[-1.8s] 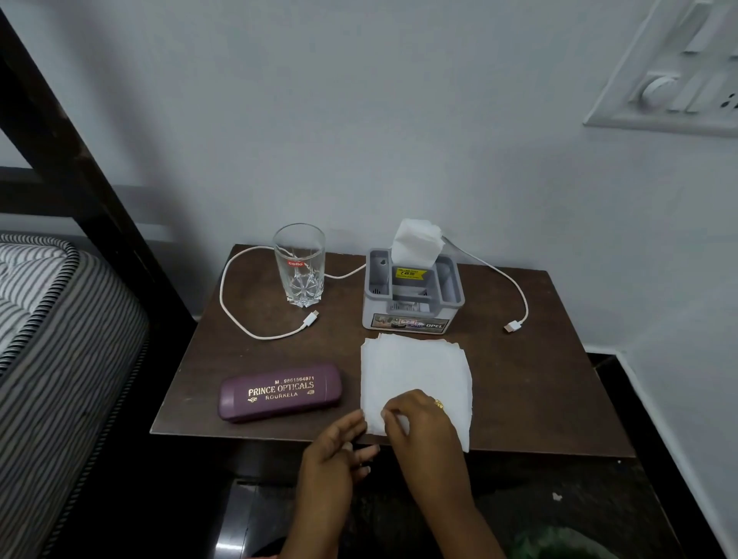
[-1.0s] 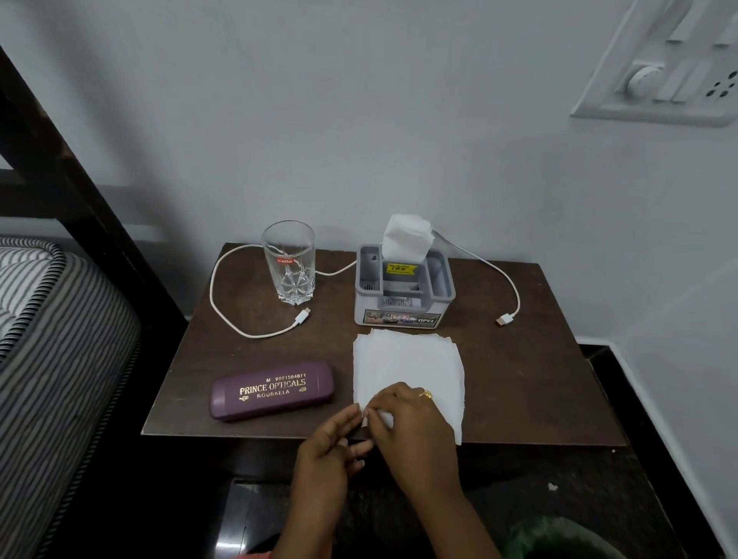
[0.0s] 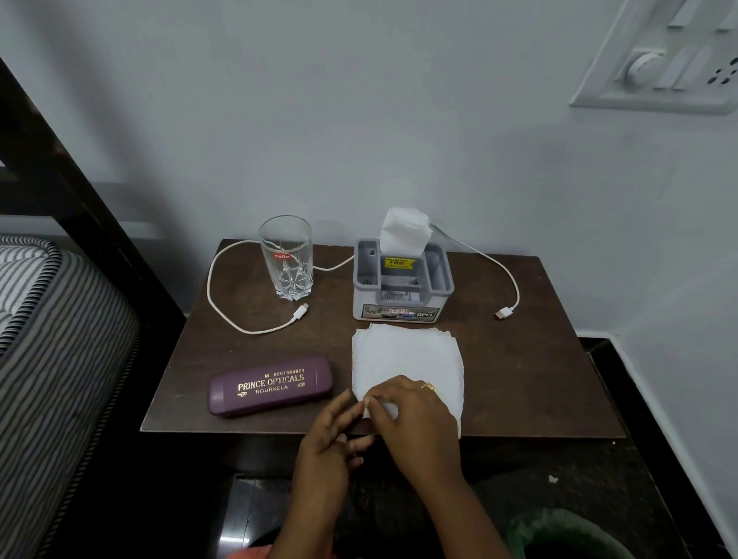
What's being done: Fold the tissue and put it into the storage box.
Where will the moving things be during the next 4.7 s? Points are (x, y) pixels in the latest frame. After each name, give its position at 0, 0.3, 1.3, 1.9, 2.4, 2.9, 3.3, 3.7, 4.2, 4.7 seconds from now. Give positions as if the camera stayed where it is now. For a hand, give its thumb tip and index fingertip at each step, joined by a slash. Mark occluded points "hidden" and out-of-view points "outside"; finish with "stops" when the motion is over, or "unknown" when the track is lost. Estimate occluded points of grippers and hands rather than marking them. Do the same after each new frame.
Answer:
white paper tissues: (407, 369) (408, 369) (420, 351) (451, 439) (474, 552) outside outside (449, 438) (421, 218) (405, 237)
left hand: (344, 452)/(357, 396) (339, 449)/(353, 395) (418, 330)/(421, 337) (413, 412)/(434, 403) (352, 487)/(425, 508) (418, 469)/(497, 539) outside (453, 423)/(453, 422) (408, 204)/(407, 206) (396, 216)/(399, 212)
right hand: (370, 390)/(364, 390) (378, 391)/(371, 395) (486, 387)/(480, 384) (501, 411)/(465, 375) (583, 499)/(590, 549) (599, 548)/outside (534, 528)/(517, 405) (482, 416)/(464, 387) (421, 259)/(426, 241) (413, 265)/(423, 255)

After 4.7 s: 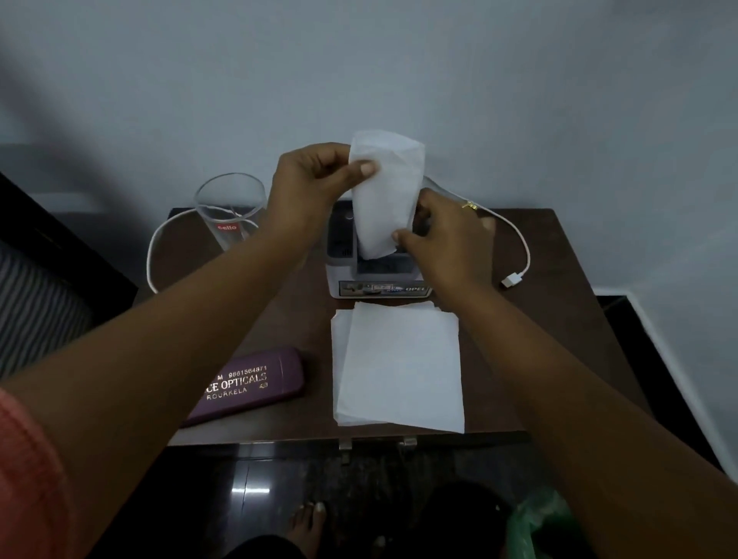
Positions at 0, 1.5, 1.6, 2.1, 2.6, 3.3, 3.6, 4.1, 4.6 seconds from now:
white paper tissues: (385, 192) (382, 210) (381, 212) (385, 212) stops
white paper tissues: (398, 367) (398, 367) (398, 367) (398, 367) (397, 366) (424, 371) (427, 371) (412, 393) (425, 352)
left hand: (370, 164)/(373, 160) (375, 195)/(359, 181) (376, 205)/(361, 191) (378, 192)/(361, 205) (342, 367)/(340, 332) (384, 341)/(383, 355) (387, 339)/(400, 352) (376, 343)/(399, 371) (433, 368)/(464, 420)
right hand: (397, 228)/(410, 215) (393, 212)/(408, 197) (391, 219)/(409, 204) (393, 196)/(422, 176) (442, 334)/(449, 324) (413, 410)/(400, 403) (398, 345)/(414, 330) (457, 358)/(437, 350) (450, 419)/(431, 347)

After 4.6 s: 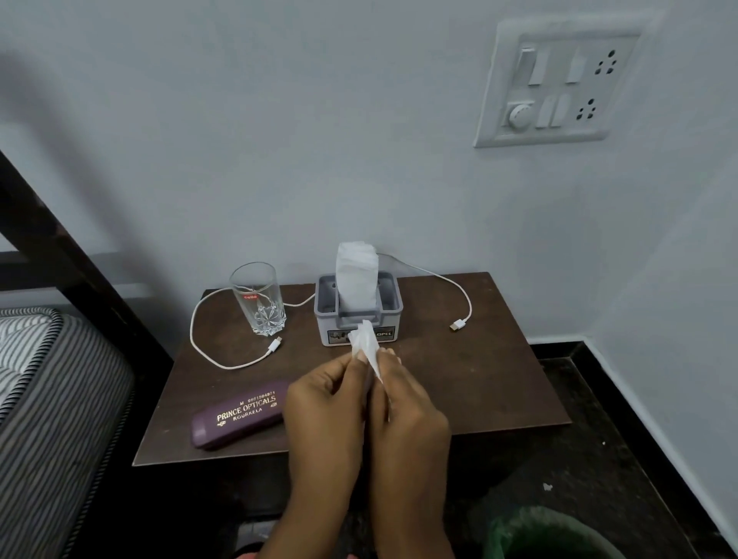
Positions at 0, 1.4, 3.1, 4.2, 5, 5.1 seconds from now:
white paper tissues: (367, 349) (363, 432) (301, 439) (305, 405) (333, 402) (337, 406)
left hand: (366, 352)/(384, 378) (318, 402)/(345, 412) (281, 399)/(301, 400) (302, 384)/(328, 353) (293, 383)/(324, 370) (283, 383)/(309, 369)
right hand: (374, 374)/(370, 347) (402, 386)/(381, 389) (387, 368)/(392, 345) (325, 391)/(311, 359) (355, 415)/(344, 387) (374, 415)/(364, 385)

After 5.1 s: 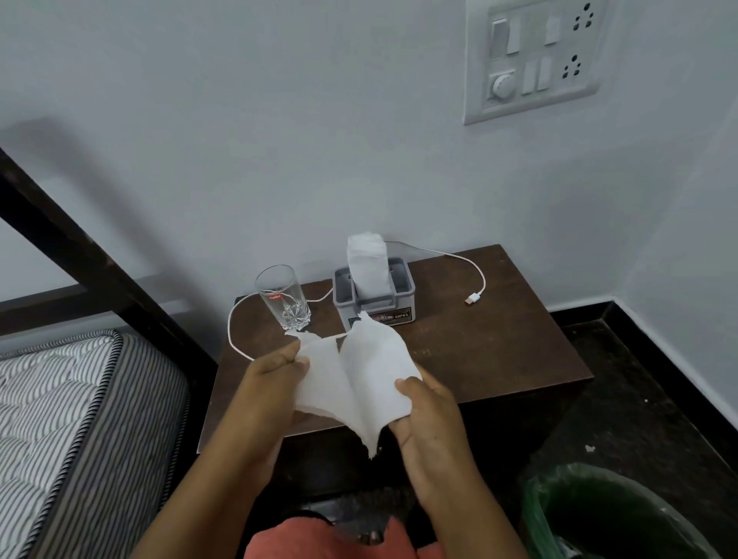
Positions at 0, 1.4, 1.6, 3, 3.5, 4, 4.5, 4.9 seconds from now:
white paper tissues: (357, 378) (422, 376) (438, 377) (340, 365) (352, 361) (362, 377) (366, 411) (363, 420)
left hand: (307, 362)/(327, 348) (314, 463)/(299, 471) (312, 490)/(315, 509) (363, 393)/(380, 369) (350, 359)/(369, 364) (319, 346)/(344, 347) (323, 399)/(331, 387) (338, 414)/(337, 365)
right hand: (392, 383)/(379, 358) (440, 373)/(416, 356) (453, 364)/(423, 353) (357, 381)/(343, 352) (342, 416)/(343, 348) (402, 361)/(377, 357) (395, 393)/(384, 380) (385, 395)/(375, 391)

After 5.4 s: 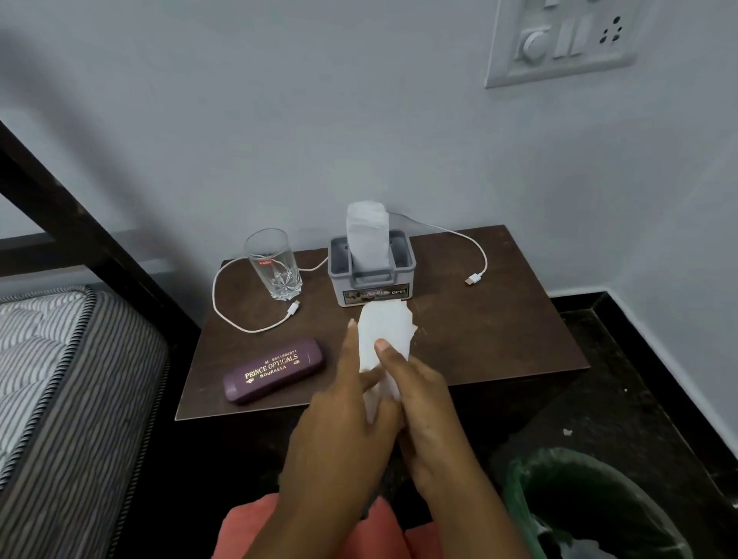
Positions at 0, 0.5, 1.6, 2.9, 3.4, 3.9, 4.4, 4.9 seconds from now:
white paper tissues: (384, 346) (379, 360) (363, 356) (367, 247) (372, 253) stops
left hand: (394, 386)/(362, 300) (356, 317)/(384, 326) (347, 328)/(368, 326) (366, 248)/(365, 237) (357, 244)/(350, 246) (358, 251)/(352, 249) (364, 255)/(337, 220) (363, 257)/(351, 231)
right hand: (375, 344)/(358, 353) (394, 318)/(381, 331) (373, 346)/(369, 345) (373, 268)/(376, 218) (366, 253)/(373, 225) (370, 259)/(373, 232) (373, 259)/(390, 214) (379, 253)/(405, 213)

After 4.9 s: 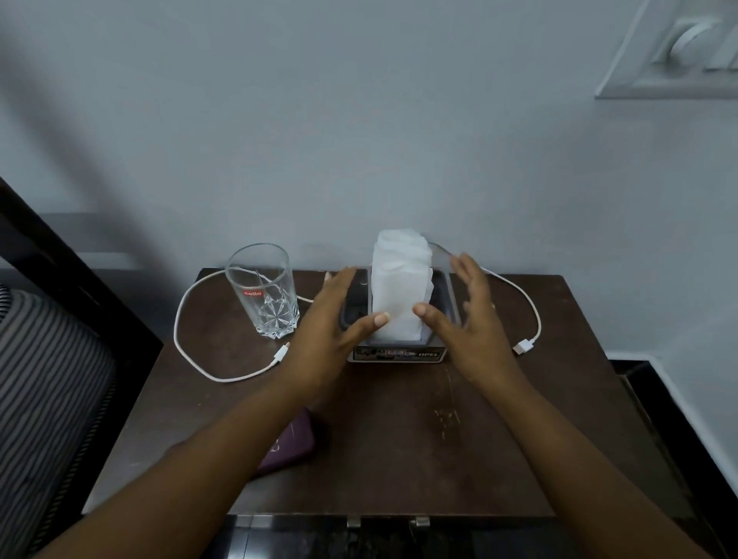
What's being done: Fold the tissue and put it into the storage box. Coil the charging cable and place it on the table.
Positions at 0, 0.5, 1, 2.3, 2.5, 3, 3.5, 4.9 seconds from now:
white paper tissues: (400, 302) (435, 288) stops
grey plastic storage box: (398, 326) (398, 326) (429, 315) stops
purple glasses case: (285, 441) (285, 441) (285, 441) (431, 402) (439, 396) stops
white charging cable: (304, 300) (304, 300) (304, 300) (304, 300) (304, 300) (304, 300) (292, 308) (453, 21)
left hand: (394, 311)/(379, 266) (327, 334)/(316, 314) (384, 302)/(381, 299) (383, 395)/(365, 376) (395, 392)/(382, 372) (207, 374)/(202, 386) (173, 282)/(190, 283) unknown
right hand: (415, 304)/(456, 252) (448, 368)/(473, 330) (441, 357)/(454, 309) (476, 432)/(490, 388) (487, 430)/(497, 385) (320, 426)/(304, 382) (260, 375)/(247, 348) outside/(725, 74)

